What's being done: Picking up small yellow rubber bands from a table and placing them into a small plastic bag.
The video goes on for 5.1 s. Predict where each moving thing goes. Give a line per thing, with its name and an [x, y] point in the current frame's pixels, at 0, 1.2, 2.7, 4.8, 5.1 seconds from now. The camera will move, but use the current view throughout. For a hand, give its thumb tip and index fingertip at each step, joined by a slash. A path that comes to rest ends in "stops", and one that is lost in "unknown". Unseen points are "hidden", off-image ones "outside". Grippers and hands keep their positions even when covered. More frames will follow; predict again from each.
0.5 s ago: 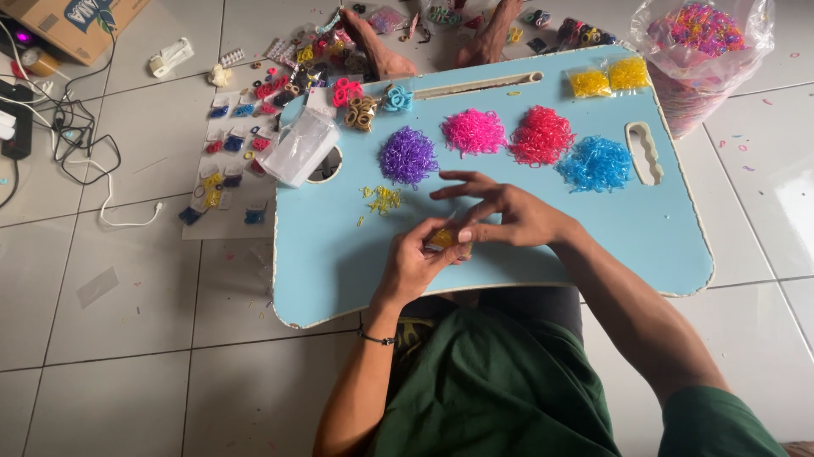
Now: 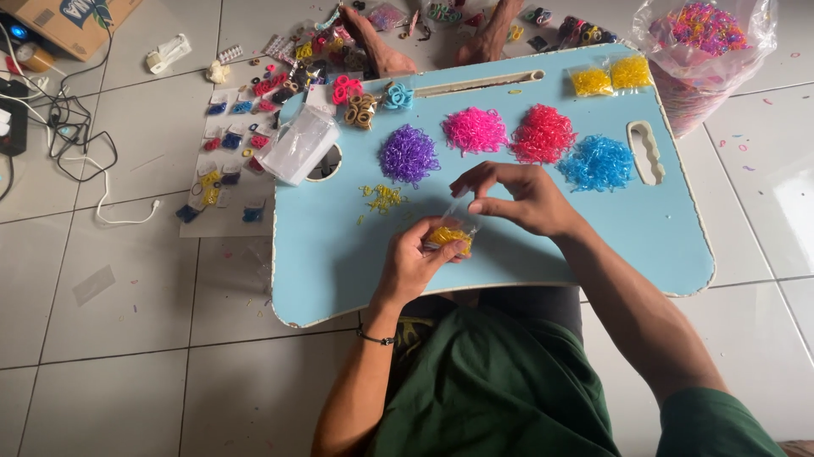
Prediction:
small clear plastic bag of yellow bands: [452, 231] [488, 213] [490, 216] [477, 210] [474, 208]
left hand: [465, 244]/[461, 225] [367, 204]/[365, 191] [485, 192]/[468, 199] unknown
right hand: [471, 214]/[478, 211] [467, 207]/[468, 191] [459, 226]/[473, 220] [451, 229]/[452, 217] [451, 229]/[451, 215]

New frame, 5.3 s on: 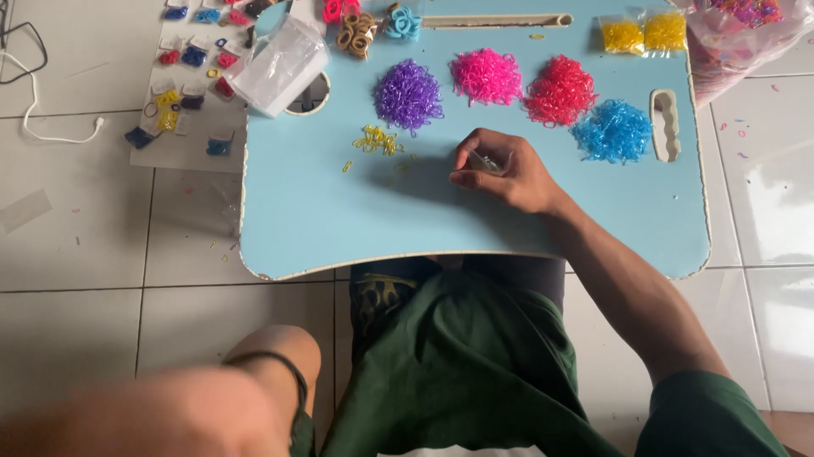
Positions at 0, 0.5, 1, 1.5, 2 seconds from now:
bunch of small yellow rubber bands: [376, 140] [376, 140] [375, 137] [475, 134] hidden
left hand: [273, 306]/[267, 303] [379, 172]/[373, 130] [366, 143]/[359, 146] [478, 128]/[470, 125] [503, 142]/[511, 146]
right hand: [454, 181]/[455, 167] [463, 172]/[464, 159] [464, 172]/[465, 161] [466, 176]/[467, 163] [463, 179]/[474, 170]

